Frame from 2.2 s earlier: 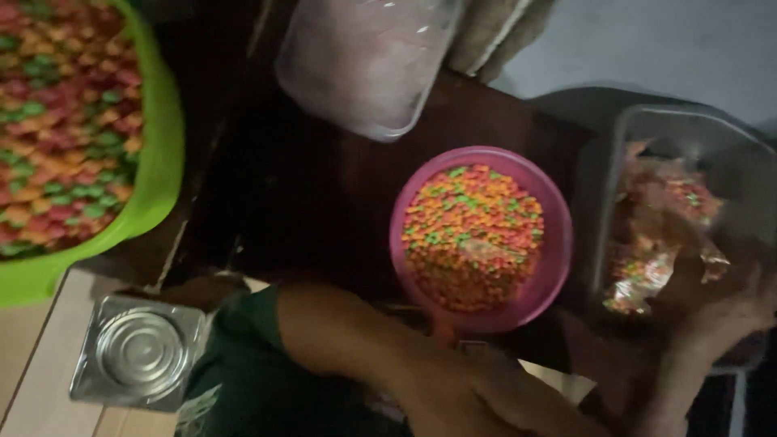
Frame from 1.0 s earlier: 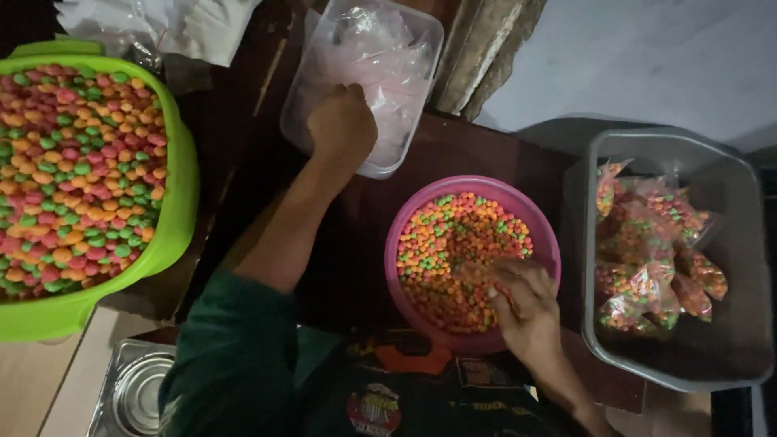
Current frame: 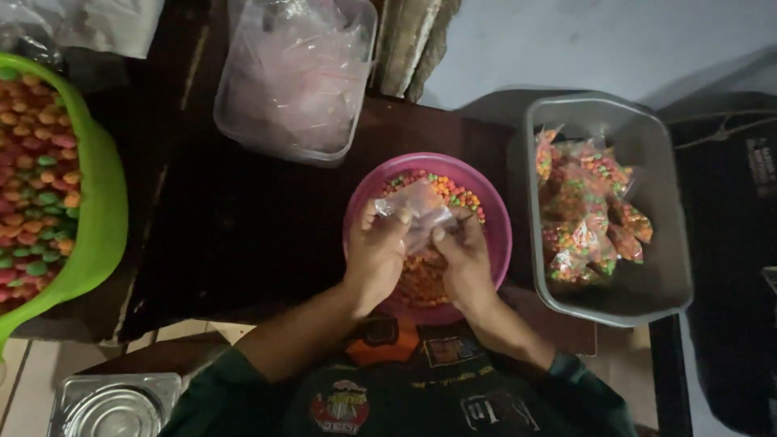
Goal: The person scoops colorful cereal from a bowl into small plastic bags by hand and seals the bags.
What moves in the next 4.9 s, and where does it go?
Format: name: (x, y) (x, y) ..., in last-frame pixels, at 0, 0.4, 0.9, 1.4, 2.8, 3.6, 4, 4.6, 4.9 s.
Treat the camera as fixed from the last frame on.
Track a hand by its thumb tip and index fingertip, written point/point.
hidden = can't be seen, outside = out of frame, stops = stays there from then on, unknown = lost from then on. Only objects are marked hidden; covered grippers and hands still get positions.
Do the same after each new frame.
small clear plastic bag: (419, 212) (431, 241) (434, 248) (435, 247) (434, 266) (438, 270) (438, 271) stops
left hand: (416, 204)/(404, 199) (434, 253)/(404, 199) (430, 234)/(421, 250) (432, 242)/(420, 247) (433, 232)/(440, 222) (436, 244)/(450, 222) (445, 265)/(462, 238) (436, 273)/(452, 236) (430, 280)/(444, 240)
right hand: (434, 230)/(439, 217) (461, 246)/(453, 242) (444, 244)/(443, 239) (452, 241)/(453, 240) (428, 281)/(429, 252) (433, 281)/(428, 262) (425, 295)/(421, 270) (417, 298)/(422, 285) (417, 296)/(422, 285)

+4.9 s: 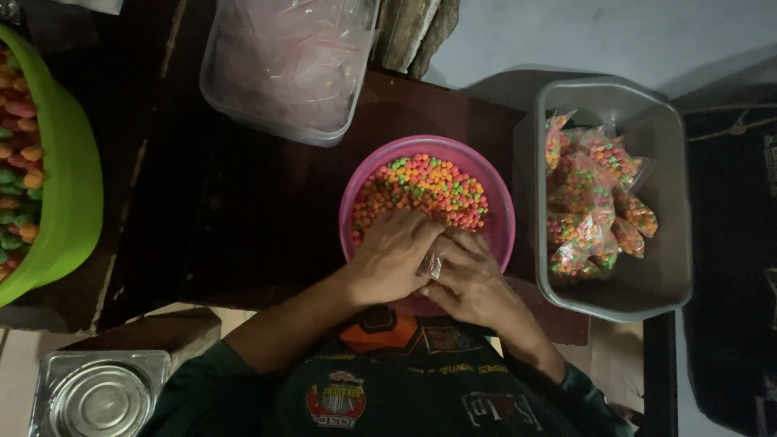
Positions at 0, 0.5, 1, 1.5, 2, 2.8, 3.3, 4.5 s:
small clear plastic bag: (432, 265) (426, 256) (406, 228) (405, 228) (398, 228) (395, 228) (400, 222) (397, 222)
left hand: (428, 269)/(445, 228) (427, 259)/(432, 227) (424, 239)/(410, 209) (426, 237)/(412, 206) (423, 232)/(409, 204) (420, 236)/(403, 207) (422, 235)/(403, 206) (419, 228)/(406, 201)
right hand: (416, 286)/(421, 275) (410, 289)/(412, 269) (450, 269)/(446, 240) (451, 266)/(447, 242) (447, 265)/(446, 243) (446, 271)/(445, 248) (442, 274)/(440, 251) (443, 256)/(448, 237)

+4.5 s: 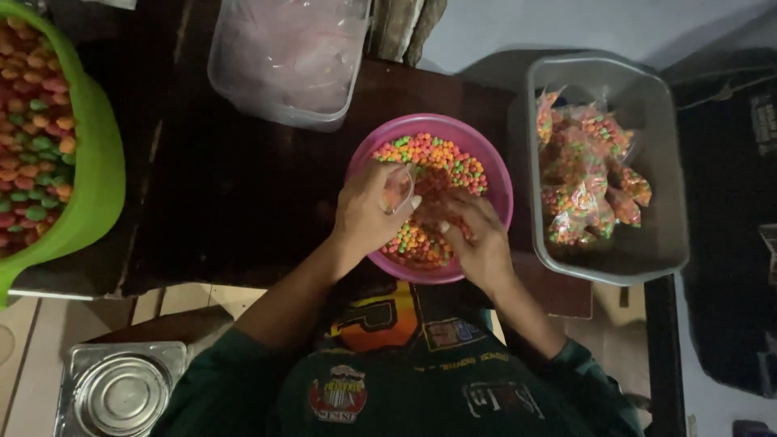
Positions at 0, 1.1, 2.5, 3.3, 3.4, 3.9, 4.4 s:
small clear plastic bag: (398, 189) (402, 196) (415, 202) (404, 191) (401, 189) (410, 196) (410, 205)
clear plastic spoon: (435, 211) (433, 222) (449, 197) (436, 216) (434, 218) (454, 205) (430, 191)
right hand: (444, 220)/(447, 202) (457, 225)/(454, 215) (469, 199)/(457, 194) (437, 227)/(438, 223) (435, 223)/(434, 215) (472, 208)/(467, 201) (460, 205)/(449, 196)

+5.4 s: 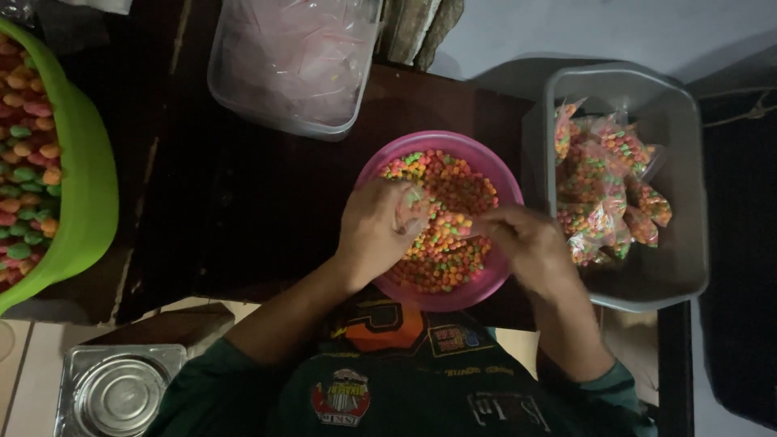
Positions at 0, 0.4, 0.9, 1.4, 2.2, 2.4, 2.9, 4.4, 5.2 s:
clear plastic spoon: (460, 225) (438, 219) (464, 205) (458, 191) (450, 227) (448, 236) (465, 227) (459, 231) (466, 211)
right hand: (480, 229)/(468, 223) (458, 224)/(449, 216) (492, 219)/(479, 216) (482, 203)/(471, 201) (471, 238)/(469, 235) (454, 240)/(449, 235) (485, 231)/(479, 221) (474, 231)/(472, 221) (492, 224)/(480, 218)

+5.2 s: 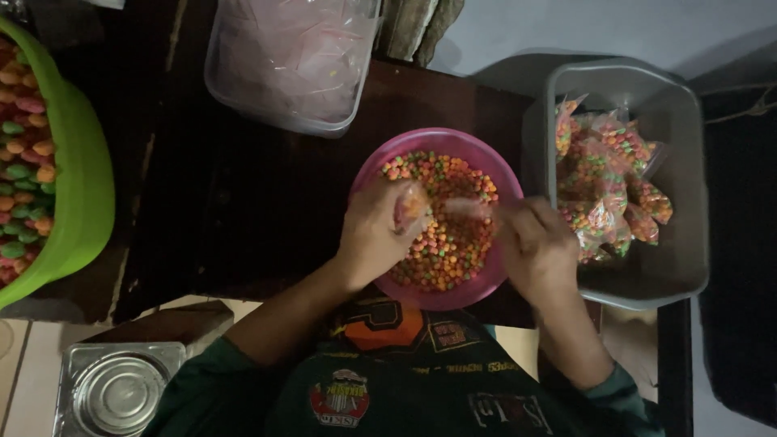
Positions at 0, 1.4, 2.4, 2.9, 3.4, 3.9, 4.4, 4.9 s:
clear plastic spoon: (469, 209) (460, 228) (465, 197) (459, 221) (441, 209) (459, 207) (447, 228) (463, 222)
right hand: (496, 222)/(484, 216) (474, 233)/(475, 227) (491, 211)/(487, 216) (475, 226)/(466, 217) (482, 223)/(464, 216) (487, 215)/(477, 222) (463, 223)/(460, 224) (476, 221)/(470, 216)

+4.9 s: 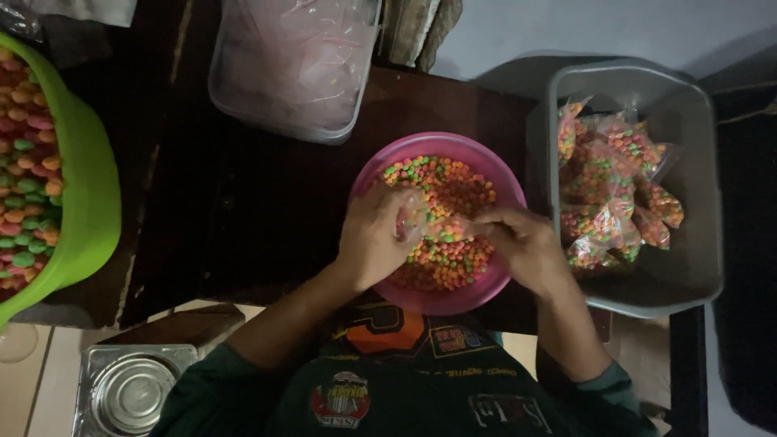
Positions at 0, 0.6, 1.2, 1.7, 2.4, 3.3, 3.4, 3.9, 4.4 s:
clear plastic spoon: (461, 227) (431, 217) (456, 209) (447, 237) (424, 219) (453, 209) (463, 203) (457, 220) (453, 238)
right hand: (475, 226)/(468, 221) (467, 236)/(451, 225) (482, 226)/(464, 218) (464, 240)/(450, 232) (446, 236)/(428, 231) (494, 221)/(481, 225) (498, 215)/(485, 214) (480, 225)/(470, 228) (469, 236)/(458, 233)

